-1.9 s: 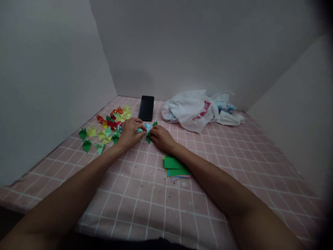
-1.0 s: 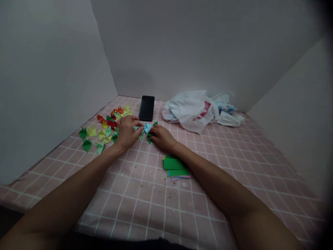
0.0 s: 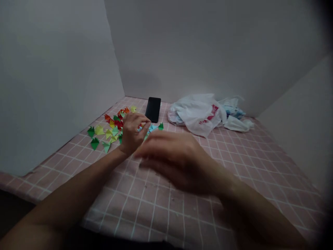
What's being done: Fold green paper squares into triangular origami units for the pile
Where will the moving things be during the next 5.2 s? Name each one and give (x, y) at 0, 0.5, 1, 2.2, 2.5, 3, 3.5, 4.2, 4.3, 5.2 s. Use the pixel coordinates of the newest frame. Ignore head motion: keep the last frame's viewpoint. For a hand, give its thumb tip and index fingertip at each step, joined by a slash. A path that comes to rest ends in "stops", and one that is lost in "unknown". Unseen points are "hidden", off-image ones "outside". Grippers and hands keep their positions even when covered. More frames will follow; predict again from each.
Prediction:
green paper piece: (179, 167) (179, 167) (179, 167) (182, 162) (185, 159) (186, 167) (187, 165) (173, 150) (174, 151) (176, 162)
left hand: (149, 122)/(149, 124) (179, 172)/(181, 173) (171, 150)/(173, 151) (177, 163)/(173, 163) (178, 162)/(176, 162) (179, 164)/(177, 164) (184, 168)/(176, 169) (176, 151)/(171, 154) (176, 153)/(171, 155) (178, 157)/(172, 160)

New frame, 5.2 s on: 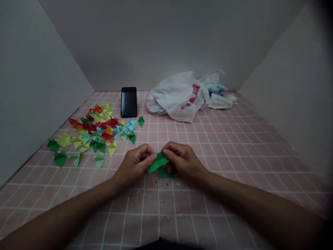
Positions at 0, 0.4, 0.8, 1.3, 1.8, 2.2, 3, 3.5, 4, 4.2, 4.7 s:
left hand: (159, 156)/(154, 161) (158, 154)/(154, 160) (157, 156)/(152, 161) (156, 154)/(155, 159) (156, 154)/(156, 159) (158, 152)/(156, 160) (154, 150)/(150, 155) (157, 152)/(157, 157) (159, 155)/(157, 160) stops
right hand: (162, 150)/(164, 159) (158, 155)/(160, 157) (161, 156)/(158, 153) (164, 158)/(159, 158) (166, 158)/(161, 160) (164, 158)/(161, 159) (164, 149)/(163, 145) (162, 153)/(163, 154) stops

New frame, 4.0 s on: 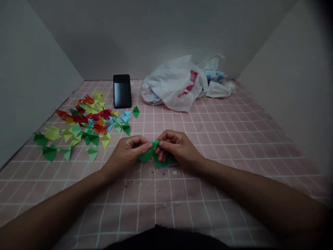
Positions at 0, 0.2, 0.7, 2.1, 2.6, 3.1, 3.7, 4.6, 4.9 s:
left hand: (154, 145)/(152, 150) (153, 145)/(149, 150) (155, 145)/(155, 150) (154, 142)/(149, 150) (151, 140)/(147, 148) (151, 145)/(150, 151) (149, 138)/(146, 149) (151, 139)/(145, 146) (151, 141)/(148, 144)

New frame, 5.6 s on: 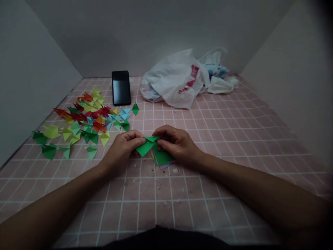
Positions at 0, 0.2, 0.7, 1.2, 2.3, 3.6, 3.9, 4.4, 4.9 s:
left hand: (148, 139)/(144, 143) (149, 139)/(144, 144) (149, 139)/(145, 145) (150, 141)/(146, 142) (148, 141)/(149, 138) stops
right hand: (158, 143)/(154, 138) (158, 142)/(153, 141) (160, 140)/(156, 146) (160, 141)/(156, 145) (160, 141)/(157, 143) (159, 143)/(157, 141) (159, 145)/(160, 141) (156, 144)/(158, 144) (157, 140)/(160, 145)

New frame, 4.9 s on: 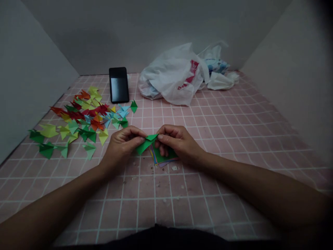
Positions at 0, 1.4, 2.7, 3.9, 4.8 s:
green paper piece: (147, 143) (149, 147) (147, 146) (147, 151) (148, 150)
left hand: (145, 138)/(145, 137) (152, 138)/(149, 144) (151, 138)/(149, 138) (155, 140)/(150, 144) (154, 138)/(149, 147)
right hand: (156, 137)/(158, 142) (154, 139)/(161, 147) (155, 143)/(156, 145) (154, 146)/(156, 149) (155, 140)/(161, 147)

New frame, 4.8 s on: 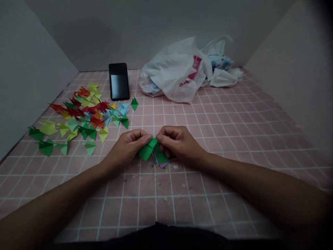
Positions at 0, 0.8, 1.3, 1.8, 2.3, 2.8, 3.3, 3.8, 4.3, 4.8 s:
left hand: (155, 136)/(149, 145) (151, 135)/(151, 135) (152, 138)/(150, 134) (149, 138)/(148, 136) (147, 139)/(150, 140) (149, 140)/(151, 140) (152, 138)/(150, 144) (150, 137)/(146, 143) (150, 134)/(145, 141) (144, 127)/(147, 136)

